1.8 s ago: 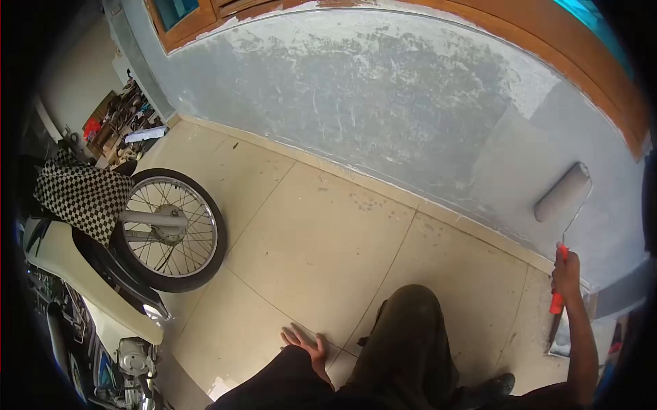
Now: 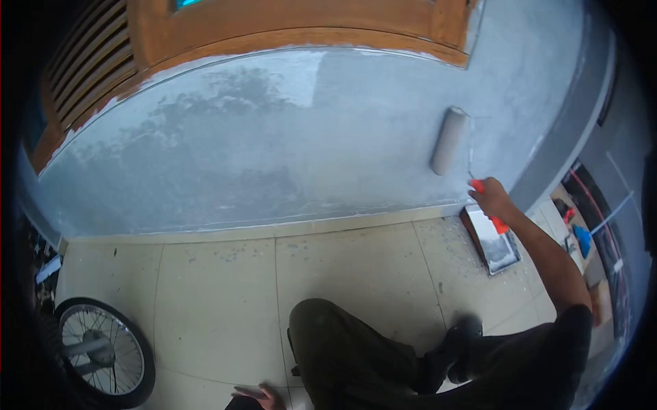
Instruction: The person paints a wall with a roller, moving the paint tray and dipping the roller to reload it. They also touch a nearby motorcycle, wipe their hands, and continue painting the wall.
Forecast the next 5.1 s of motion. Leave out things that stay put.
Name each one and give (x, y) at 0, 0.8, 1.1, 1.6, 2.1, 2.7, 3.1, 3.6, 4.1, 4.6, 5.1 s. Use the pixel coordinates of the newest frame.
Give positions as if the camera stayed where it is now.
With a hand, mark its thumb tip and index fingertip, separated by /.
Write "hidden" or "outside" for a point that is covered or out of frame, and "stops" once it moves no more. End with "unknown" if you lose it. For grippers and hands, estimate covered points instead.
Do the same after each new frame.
paint roller with orange handle: (449, 141) (415, 231) (434, 144) (384, 110) (271, 104) (291, 100) (326, 93) (247, 106) (282, 93) (332, 86) (164, 128)
right hand: (469, 192)/(478, 191) (477, 197)/(481, 197) (497, 182)/(508, 183) (462, 153)/(479, 166) (354, 123)/(384, 135) (364, 124)/(389, 132) (397, 118)/(423, 130) (321, 112)/(359, 120) (354, 103)/(389, 113) (400, 107)/(433, 123) (218, 116)/(258, 117)

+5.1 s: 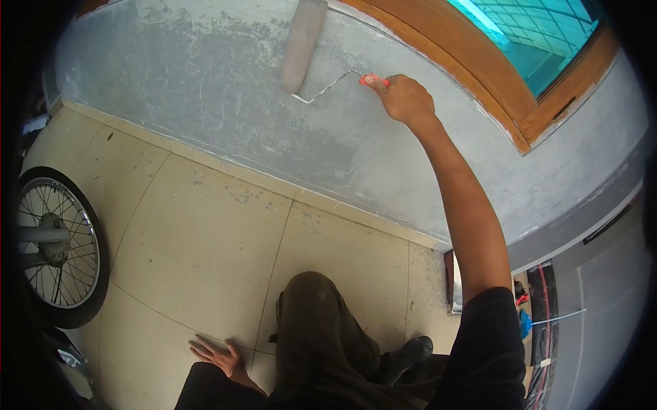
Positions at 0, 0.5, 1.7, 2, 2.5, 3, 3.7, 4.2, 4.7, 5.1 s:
paint roller with orange handle: (302, 47) (427, 99) (258, 32) (369, 66) (218, 26) (312, 29) (269, 29) (179, 34) (363, 87) (430, 153)
right hand: (372, 80)/(396, 103) (474, 147)/(484, 168) (328, 51)/(355, 70) (419, 116)/(432, 139) (285, 22)/(318, 44) (372, 54)/(410, 70) (330, 48)/(370, 64) (221, 27)/(260, 29) (405, 144)/(419, 165) (449, 205)/(454, 225)

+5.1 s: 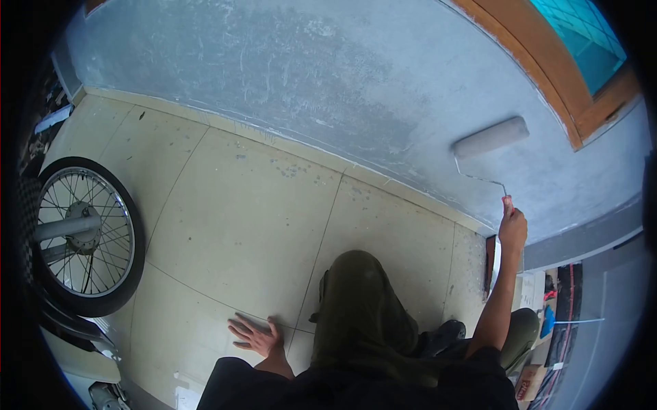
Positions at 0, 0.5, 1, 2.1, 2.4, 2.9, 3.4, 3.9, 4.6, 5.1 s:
paint roller with orange handle: (490, 138) (282, 33) (453, 129) (440, 195) (488, 230) (500, 225) (522, 196) (384, 131) (498, 184) (315, 107)
left hand: (268, 319)/(235, 315) (270, 319)/(236, 316) (270, 317)/(238, 316) (271, 317)/(239, 315) (269, 318)/(239, 316) (275, 311)/(247, 305) (267, 317)/(237, 316) stops
right hand: (507, 196)/(508, 215) (349, 41)/(374, 61) (484, 182)/(490, 201) (456, 235)/(459, 250) (469, 257)/(465, 263) (467, 251)/(467, 249) (493, 221)/(483, 220) (369, 193)/(366, 192) (465, 217)/(464, 215) (311, 171)/(314, 170)

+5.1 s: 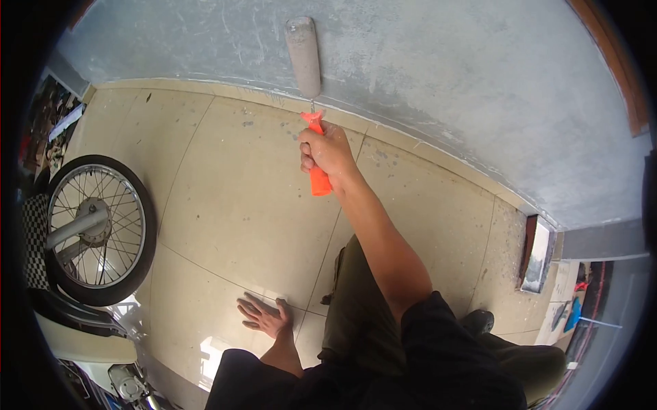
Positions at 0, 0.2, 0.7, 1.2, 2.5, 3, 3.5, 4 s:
paint roller with orange handle: (304, 57) (374, 71) (475, 133) (315, 74) (389, 83) (422, 102) (358, 72) (363, 75)
right hand: (305, 138)/(310, 136) (365, 163)/(370, 163) (435, 187)/(439, 190) (321, 154)/(327, 153) (392, 171)/(399, 172) (404, 172)/(411, 172) (371, 157)/(378, 156) (359, 140)/(368, 143)

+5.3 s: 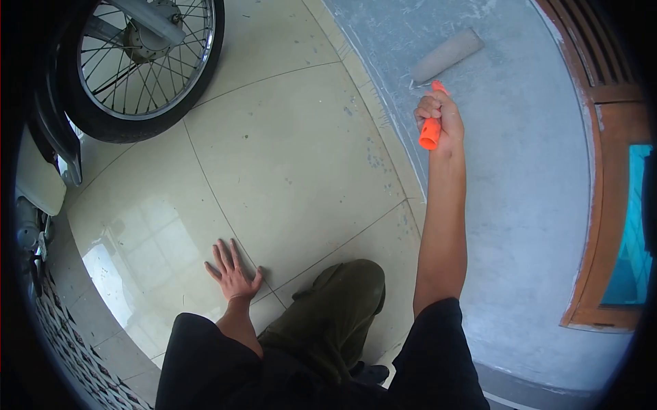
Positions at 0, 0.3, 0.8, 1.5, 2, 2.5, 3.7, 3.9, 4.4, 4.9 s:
paint roller with orange handle: (447, 56) (499, 168) (480, 73) (515, 266) (483, 386) (501, 382) (461, 393) (461, 395) (458, 401) (457, 405)
left hand: (259, 270)/(230, 241) (260, 270)/(232, 240) (259, 272)/(228, 242) (261, 271)/(235, 245) (249, 253)/(235, 234) (421, 394)/(430, 379) (435, 359)/(436, 350) (435, 357)/(436, 350) (441, 358)/(441, 351) (445, 357)/(445, 348)
right hand: (432, 95)/(441, 101) (472, 218)/(475, 221) (464, 126)/(469, 129) (474, 298)/(476, 297) (441, 389)/(446, 382) (463, 390)/(467, 387) (434, 390)/(436, 391) stops

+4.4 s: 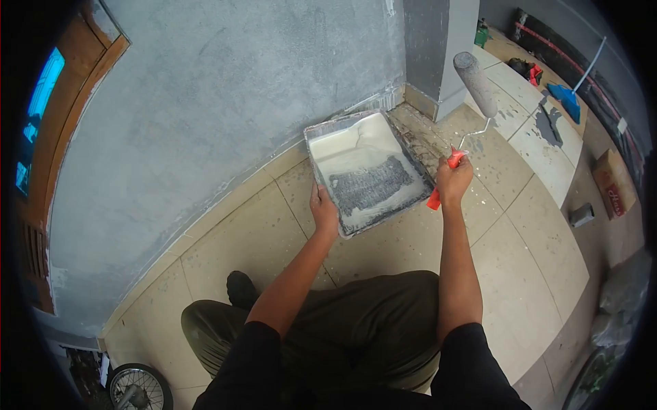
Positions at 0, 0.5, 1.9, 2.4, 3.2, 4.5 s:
paint roller with orange handle: (475, 85) (482, 88) (498, 154) (479, 157) (472, 158) (168, 258)
paint tray: (366, 172) (309, 208) (148, 332) (154, 320) (158, 308) (145, 330)
left hand: (321, 185)/(319, 177) (244, 237)/(250, 224) (145, 356)/(150, 351) (147, 341)/(151, 337) (141, 320)/(141, 318) (199, 405)/(188, 404)
right hand: (444, 159)/(449, 158) (439, 154)/(442, 159) (463, 188)/(465, 195) (454, 191)/(457, 198) (455, 190)/(456, 199) (118, 233)/(137, 216)

